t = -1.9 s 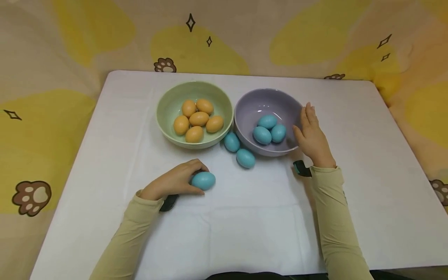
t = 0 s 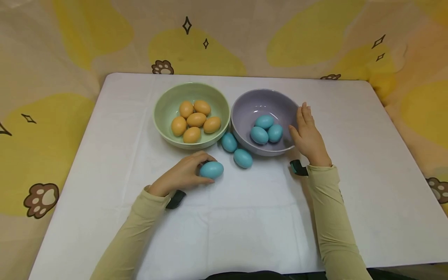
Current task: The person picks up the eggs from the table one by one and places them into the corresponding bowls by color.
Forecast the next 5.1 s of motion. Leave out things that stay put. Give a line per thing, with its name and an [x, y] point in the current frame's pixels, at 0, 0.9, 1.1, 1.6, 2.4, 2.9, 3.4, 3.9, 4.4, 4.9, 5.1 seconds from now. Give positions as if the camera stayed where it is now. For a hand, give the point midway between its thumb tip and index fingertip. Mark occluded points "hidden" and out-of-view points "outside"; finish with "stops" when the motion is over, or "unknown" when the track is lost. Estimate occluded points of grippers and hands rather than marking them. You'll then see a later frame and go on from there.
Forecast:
blue egg: [211, 170] [235, 153] [239, 149] [244, 139] [247, 134] [251, 134] [267, 140] stops
left hand: [212, 174] [234, 157] [239, 152] [246, 141] [247, 135] [248, 136] [248, 136] [244, 145] [239, 154] [240, 157] [241, 161]

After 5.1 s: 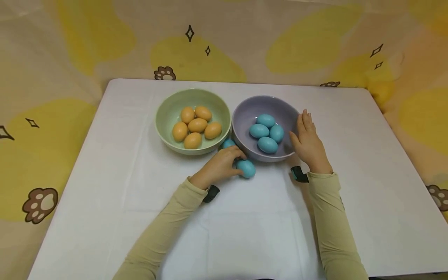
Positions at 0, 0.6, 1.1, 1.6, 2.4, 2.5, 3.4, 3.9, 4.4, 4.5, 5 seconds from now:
blue egg: [246, 168] [247, 172] [248, 174] [246, 172] [245, 165] [245, 164] [249, 141] [254, 143] stops
left hand: [242, 167] [246, 172] [248, 176] [246, 173] [244, 167] [244, 165] [249, 142] [249, 138] [245, 141] [245, 142] [241, 159]

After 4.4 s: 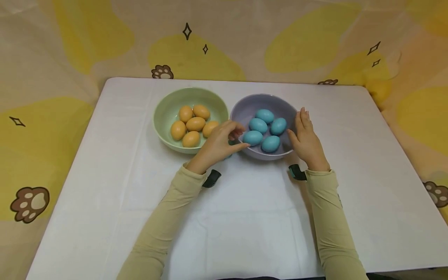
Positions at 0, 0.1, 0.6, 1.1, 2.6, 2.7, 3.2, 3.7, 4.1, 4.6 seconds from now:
blue egg: [225, 148] [225, 148] [225, 148] [225, 148] [230, 152] [230, 152] [232, 156] [235, 156] [235, 154] [235, 152]
left hand: [244, 139] [243, 141] [239, 158] [218, 163] [222, 158] [223, 158] [225, 159] stops

